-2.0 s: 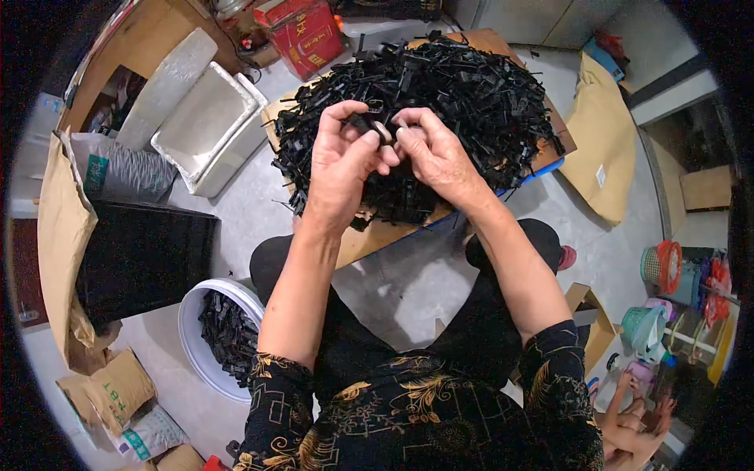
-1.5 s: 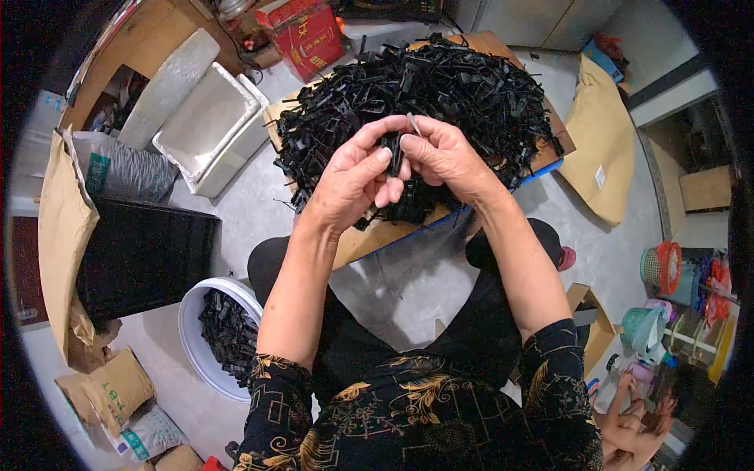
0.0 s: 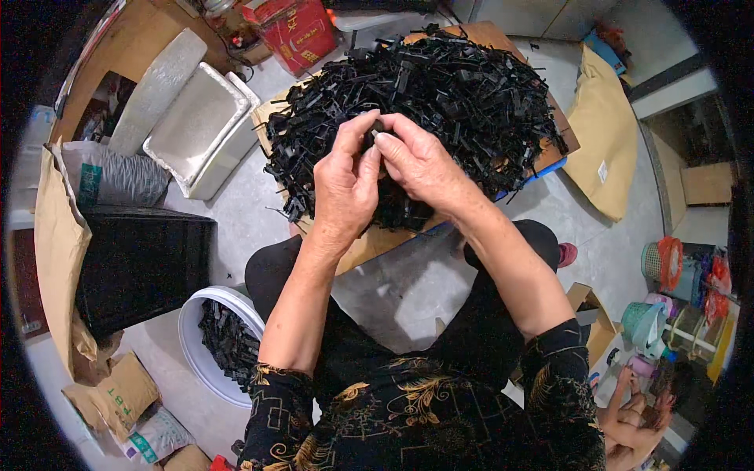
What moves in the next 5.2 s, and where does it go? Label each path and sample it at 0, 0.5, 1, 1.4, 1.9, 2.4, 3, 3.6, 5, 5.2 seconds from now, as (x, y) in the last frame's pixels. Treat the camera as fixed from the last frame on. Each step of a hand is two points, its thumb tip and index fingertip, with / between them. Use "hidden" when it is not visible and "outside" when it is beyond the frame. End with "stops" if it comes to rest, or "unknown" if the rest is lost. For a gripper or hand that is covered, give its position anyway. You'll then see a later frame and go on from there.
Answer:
small metal blade: (375, 134) (395, 103) (413, 77) (406, 90) (396, 110) (384, 132) (381, 137) (379, 132) (410, 122) (398, 128)
black plastic clip: (375, 130) (364, 164) hidden hidden hidden hidden hidden hidden hidden hidden
black plastic clip: hidden hidden (418, 69) (397, 115) (387, 130) (376, 129) (373, 128) (376, 130) (387, 151) (377, 151)
left hand: (373, 147)/(375, 112) (358, 135)/(365, 128) (358, 137)/(364, 137) (402, 160)/(379, 110) (395, 150)/(381, 123) (386, 142)/(374, 124) (380, 145)/(371, 119) (379, 143)/(373, 112) (387, 165)/(385, 123) (394, 171)/(389, 129)
right hand: (379, 135)/(367, 129) (394, 85)/(425, 89) (411, 78)/(418, 89) (398, 127)/(408, 133) (394, 148)/(403, 149) (392, 135)/(382, 137) (389, 140)/(381, 130) (384, 135)/(373, 133) (392, 140)/(397, 147) (380, 149)/(388, 152)

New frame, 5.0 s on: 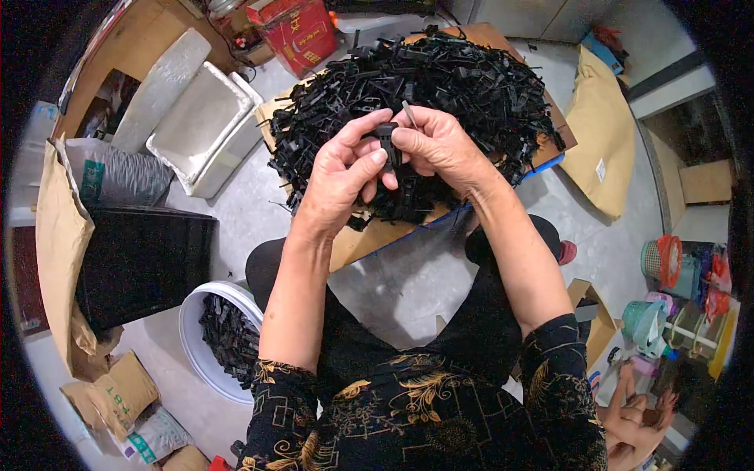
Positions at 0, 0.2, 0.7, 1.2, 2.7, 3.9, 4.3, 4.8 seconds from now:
small metal blade: (410, 115) (398, 121) (375, 138) (363, 129) (449, 105) hidden (391, 142) (386, 139)
black plastic clip: (388, 144) (378, 144) (366, 137) (355, 133) hidden hidden hidden hidden
left hand: (388, 156)/(386, 117) (394, 163)/(390, 123) (379, 153)/(373, 127) (365, 140)/(360, 119) (408, 140)/(410, 132) (390, 150)/(377, 117) (394, 153)/(379, 129) (386, 153)/(375, 129)
right hand: (392, 133)/(397, 140) (381, 142)/(388, 145) (382, 141)/(382, 149) (372, 135)/(374, 138) (443, 120)/(448, 121) (414, 134)/(409, 130) (401, 142)/(398, 145) (392, 144)/(394, 149)

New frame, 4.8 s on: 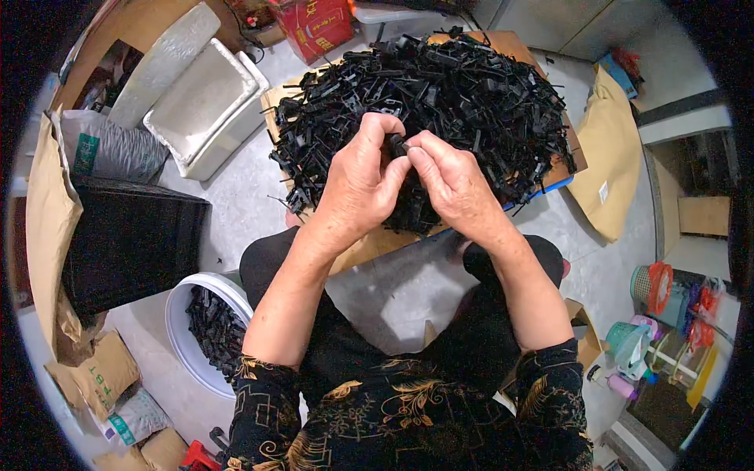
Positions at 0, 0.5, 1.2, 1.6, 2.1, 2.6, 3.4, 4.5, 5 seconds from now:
small metal blade: (405, 146) (417, 141) (433, 134) (425, 124) (403, 129) (394, 124) hidden hidden hidden
black plastic clip: (396, 145) (375, 123) (410, 164) (404, 145) (401, 125) (391, 126) (306, 304) (355, 355) hidden
black plastic clip: hidden hidden hidden hidden hidden (348, 253) (340, 242) (373, 344) (370, 311)
left hand: (403, 161)/(396, 134) (391, 137)/(382, 107) (411, 157)/(429, 132) (407, 156)/(415, 124) (400, 141)/(404, 110) (390, 137)/(397, 105) (294, 283)/(304, 286) (372, 334)/(381, 311) (383, 310)/(375, 293)
right hand: (412, 153)/(413, 157) (416, 131)/(410, 130) (420, 148)/(401, 135) (415, 134)/(403, 128) (411, 133)/(395, 123) (396, 127)/(385, 112) (357, 238)/(361, 228) (392, 319)/(381, 302) (386, 305)/(383, 301)

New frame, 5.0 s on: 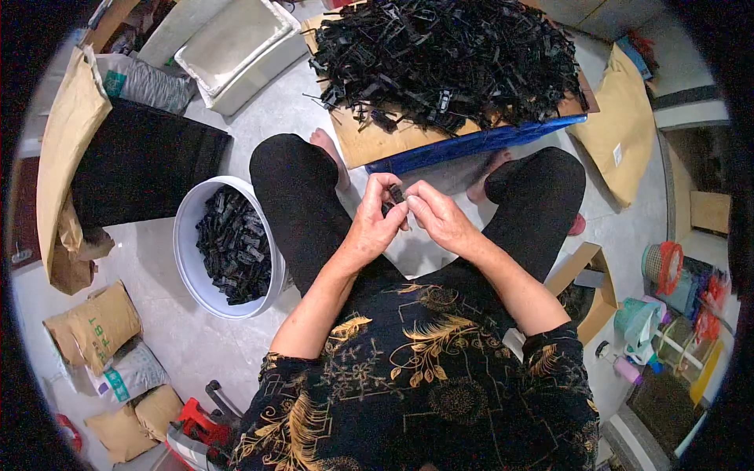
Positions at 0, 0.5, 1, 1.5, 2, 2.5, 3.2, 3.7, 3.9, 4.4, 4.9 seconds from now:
small metal blade: hidden hidden hidden (433, 178) (423, 182) (417, 184) (410, 186) (428, 154) (435, 141) (452, 112) (448, 117)
black plastic clip: hidden hidden hidden (371, 213) (390, 231) hidden hidden hidden hidden hidden hidden
black plastic clip: (396, 194) (396, 194) (392, 184) (385, 185) (411, 207) (414, 195) (411, 179) (410, 178) (328, 176) hidden hidden
left hand: (407, 205)/(400, 185) (407, 204)/(400, 186) (403, 189)/(394, 171) (379, 183)/(381, 159) (405, 199)/(417, 182) (414, 205)/(419, 181) (407, 197)/(406, 176) (402, 191)/(404, 169) (314, 190)/(304, 163) (202, 239)/(194, 220) (270, 134)/(265, 113)
right hand: (411, 199)/(408, 200) (410, 200)/(409, 201) (408, 186)/(405, 188) (420, 187)/(416, 187) (414, 193)/(408, 193) (416, 190)/(412, 189) (415, 190)/(405, 182) (407, 186)/(400, 177) (439, 156)/(445, 138) (459, 119)/(470, 120) (454, 129)/(466, 125)

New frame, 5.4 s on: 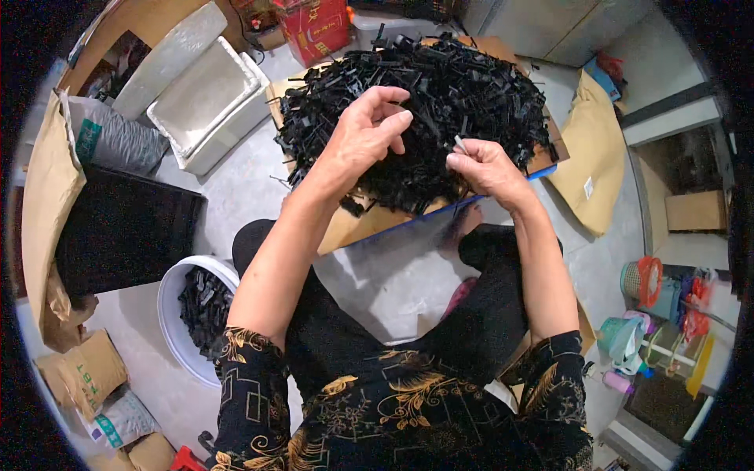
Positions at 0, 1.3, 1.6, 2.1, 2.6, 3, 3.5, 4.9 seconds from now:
small metal blade: (461, 144) hidden (408, 122) (407, 120) (429, 110) (433, 113) (429, 111) hidden
black plastic clip: hidden (399, 117) (399, 119) (401, 120) (388, 112) (412, 138) (414, 128) (315, 79)
left hand: (411, 118)/(405, 101) (414, 132)/(405, 106) (414, 135)/(405, 110) (404, 130)/(403, 106) (389, 110)/(388, 91) (411, 130)/(426, 114) (412, 140)/(418, 109) (319, 87)/(319, 57)
right hand: (446, 159)/(456, 171) (416, 119)/(409, 126) (415, 125)/(410, 131) (413, 125)/(410, 127) (421, 116)/(414, 117) (421, 123)/(411, 121) (421, 117)/(409, 116) (484, 115)/(474, 114)

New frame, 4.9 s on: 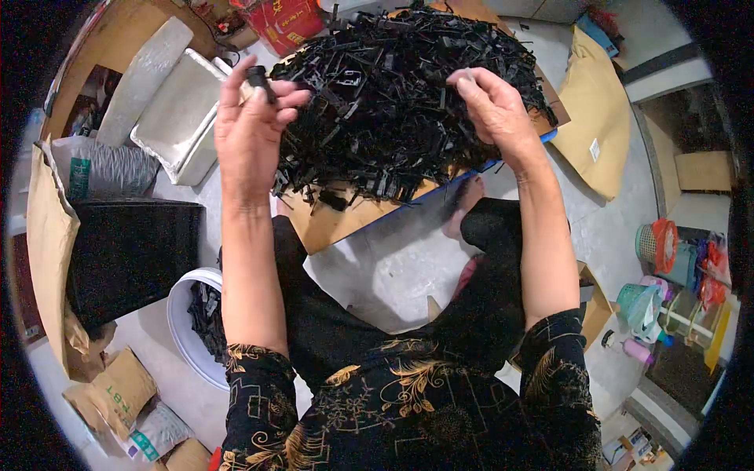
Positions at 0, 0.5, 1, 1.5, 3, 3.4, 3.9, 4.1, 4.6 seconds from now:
small metal blade: hidden (395, 180) (427, 113) (422, 81) (370, 107) (379, 93) (408, 94) (403, 95) (397, 93)
black plastic clip: (259, 82) (254, 105) (301, 121) (345, 151) hidden hidden (347, 158) (354, 164) hidden
black plastic clip: hidden hidden hidden hidden (362, 107) (342, 93) (375, 119) (382, 130) (369, 102)
left hand: (263, 91)/(260, 59) (237, 99)/(242, 86) (287, 95)/(298, 97) (361, 105)/(365, 87) (368, 119)/(365, 93) (363, 101)/(352, 80) (369, 114)/(383, 88) (378, 122)/(396, 100) (369, 117)/(370, 87)
right hand: (457, 84)/(447, 85) (394, 195)/(417, 185) (420, 124)/(435, 144) (413, 89)/(403, 108) (378, 111)/(378, 117) (383, 99)/(381, 99) (387, 103)/(380, 101) (385, 115)/(377, 113) (396, 90)/(377, 96)

